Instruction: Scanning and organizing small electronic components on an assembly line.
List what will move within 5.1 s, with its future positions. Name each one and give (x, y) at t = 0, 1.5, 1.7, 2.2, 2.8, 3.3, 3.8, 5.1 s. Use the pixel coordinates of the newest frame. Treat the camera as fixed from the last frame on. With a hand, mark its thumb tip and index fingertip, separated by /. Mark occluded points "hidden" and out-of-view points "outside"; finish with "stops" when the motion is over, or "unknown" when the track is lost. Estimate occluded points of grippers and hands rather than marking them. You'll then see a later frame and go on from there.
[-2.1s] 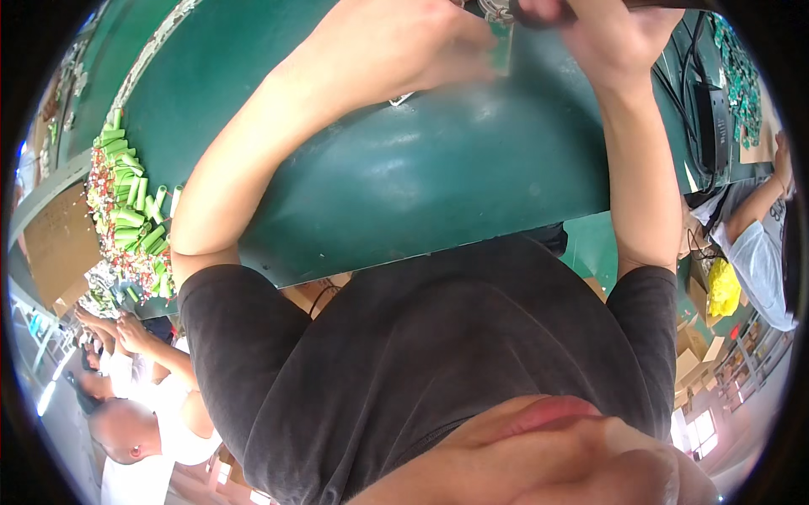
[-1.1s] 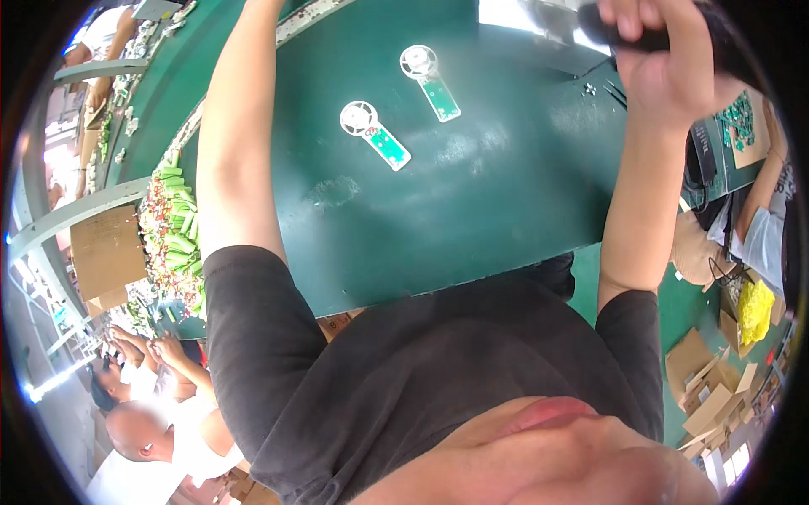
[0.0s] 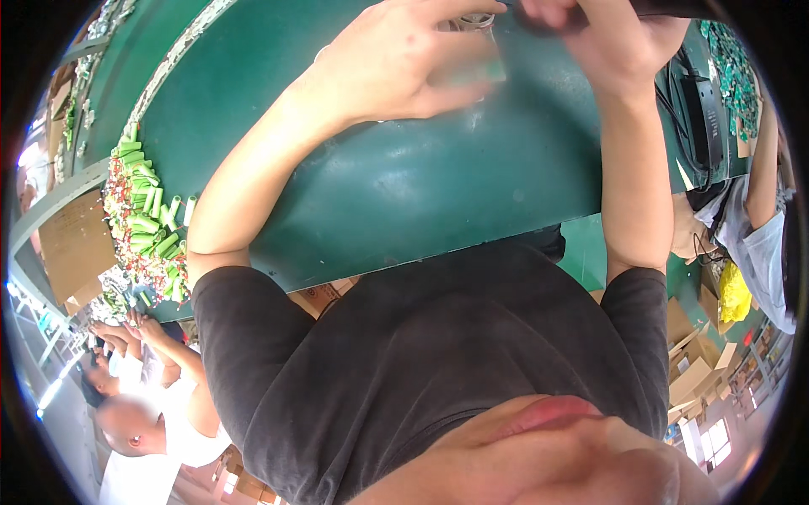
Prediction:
black electric screwdriver: (632, 6) hidden hidden hidden outside outside outside outside
white mini fan housing with green circuit board: hidden hidden hidden (437, 4) (465, 26) (462, 26) outside hidden

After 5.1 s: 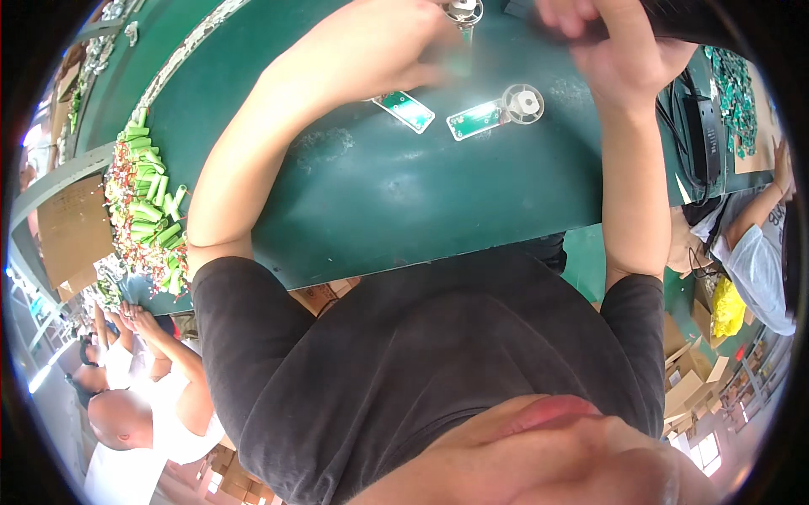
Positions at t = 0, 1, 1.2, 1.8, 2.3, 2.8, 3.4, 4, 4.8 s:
black electric screwdriver: (664, 18) outside outside (695, 26) hidden (682, 23) (596, 10) outside (633, 3)
white mini fan housing with green circuit board: (461, 33) (491, 72) (489, 75) outside hidden hidden hidden hidden hidden
left hand: (454, 74)/(463, 45) (481, 94)/(494, 66) (481, 102)/(483, 66) outside outside (489, 93)/(489, 56) (487, 88)/(496, 57) outside (451, 50)/(482, 51)

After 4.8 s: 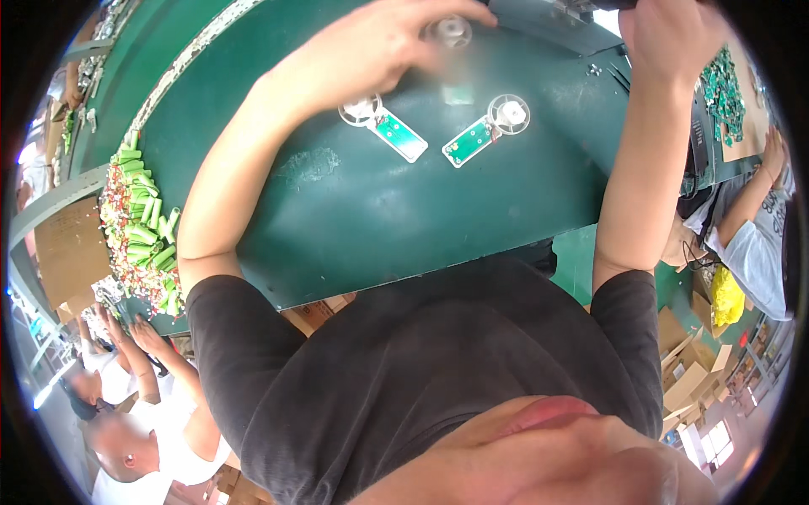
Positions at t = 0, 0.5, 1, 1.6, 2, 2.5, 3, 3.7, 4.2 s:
black electric screwdriver: (605, 3) (590, 19) (573, 19) (597, 12) outside outside (609, 6) (559, 25) (531, 7)
white mini fan housing with green circuit board: (454, 58) (462, 57) (455, 65) (455, 57) outside hidden hidden hidden hidden
white mini fan housing with green circuit board: hidden hidden hidden hidden hidden hidden (453, 31) (467, 66) (462, 63)
left hand: (429, 66)/(459, 64) (456, 106)/(465, 78) (452, 106)/(460, 82) (445, 103)/(443, 79) outside outside (439, 73)/(454, 35) (453, 100)/(463, 66) (448, 105)/(463, 80)

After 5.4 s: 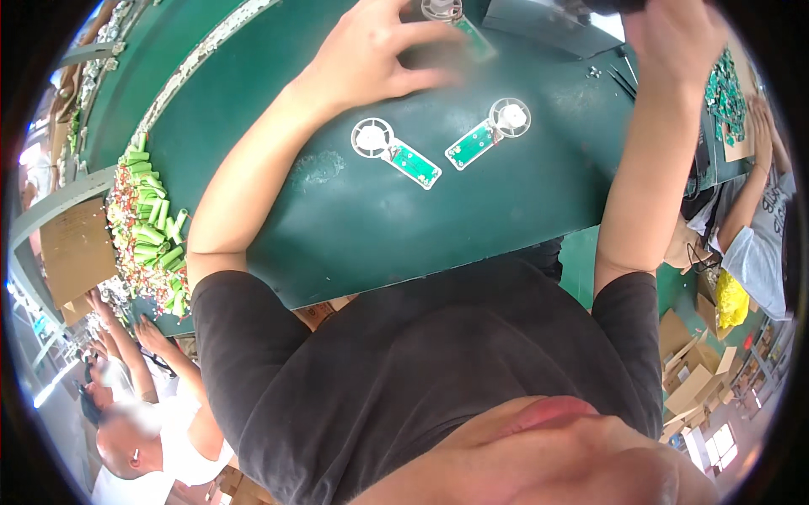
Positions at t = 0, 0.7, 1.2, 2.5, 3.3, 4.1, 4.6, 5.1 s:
black electric screwdriver: (613, 5) (583, 25) (595, 9) hidden (554, 16) outside (705, 55) hidden
white mini fan housing with green circuit board: (488, 134) (488, 134) (488, 134) (488, 134) (488, 134) (488, 134) (495, 133) (495, 73)
white mini fan housing with green circuit board: (460, 25) (471, 71) (462, 60) hidden hidden hidden hidden hidden
white mini fan housing with green circuit board: hidden hidden hidden (458, 42) (464, 65) hidden hidden hidden
left hand: (464, 57)/(469, 34) (462, 101)/(464, 77) (458, 106)/(460, 76) (440, 66)/(461, 55) (454, 106)/(463, 81) outside (464, 155)/(509, 127) (482, 111)/(479, 82)

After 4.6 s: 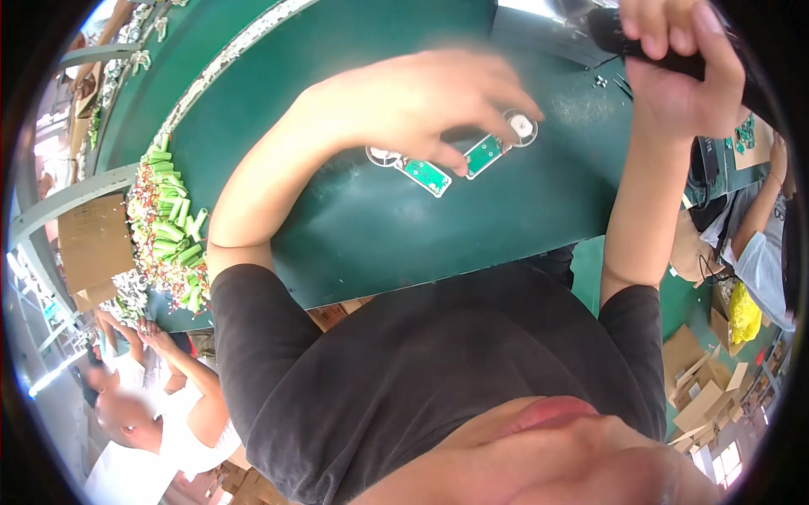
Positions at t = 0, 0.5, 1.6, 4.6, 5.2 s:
black electric screwdriver: (689, 48) hidden (524, 62) (594, 33) (508, 68)
white mini fan housing with green circuit board: (498, 143) (497, 85) (494, 87) (497, 88) (497, 93)
left hand: (468, 164)/(511, 136) (485, 121)/(482, 94) (484, 123)/(484, 101) (489, 132)/(487, 107) (490, 130)/(487, 109)

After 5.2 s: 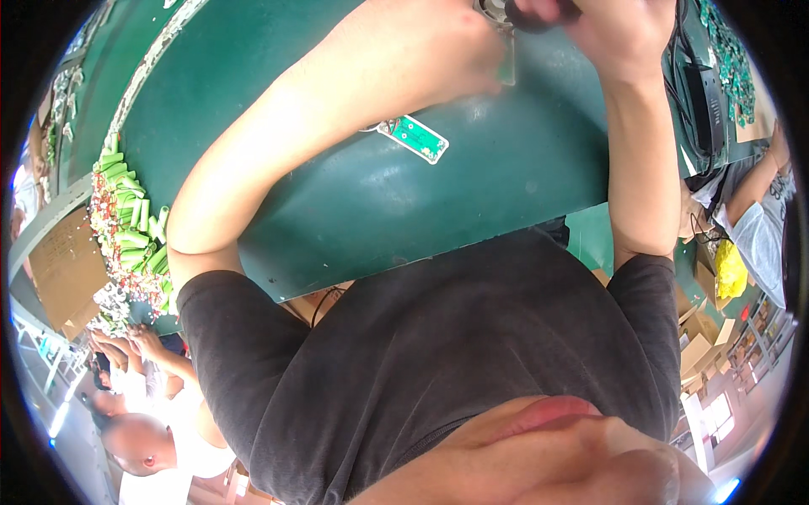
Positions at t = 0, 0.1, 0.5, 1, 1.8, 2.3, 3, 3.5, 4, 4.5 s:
black electric screwdriver: (537, 13) (535, 15) hidden outside outside outside outside (588, 3) outside (610, 18)
white mini fan housing with green circuit board: (503, 40) (505, 40) (458, 37) hidden hidden hidden hidden hidden hidden hidden
white mini fan housing with green circuit board: hidden hidden hidden hidden outside outside outside (342, 10) (467, 6) (506, 38)
white mini fan housing with green circuit board: hidden hidden hidden hidden hidden hidden hidden hidden (418, 0) (457, 37)
left hand: (496, 84)/(490, 59) (491, 84)/(489, 60) (440, 51)/(436, 25) outside unknown

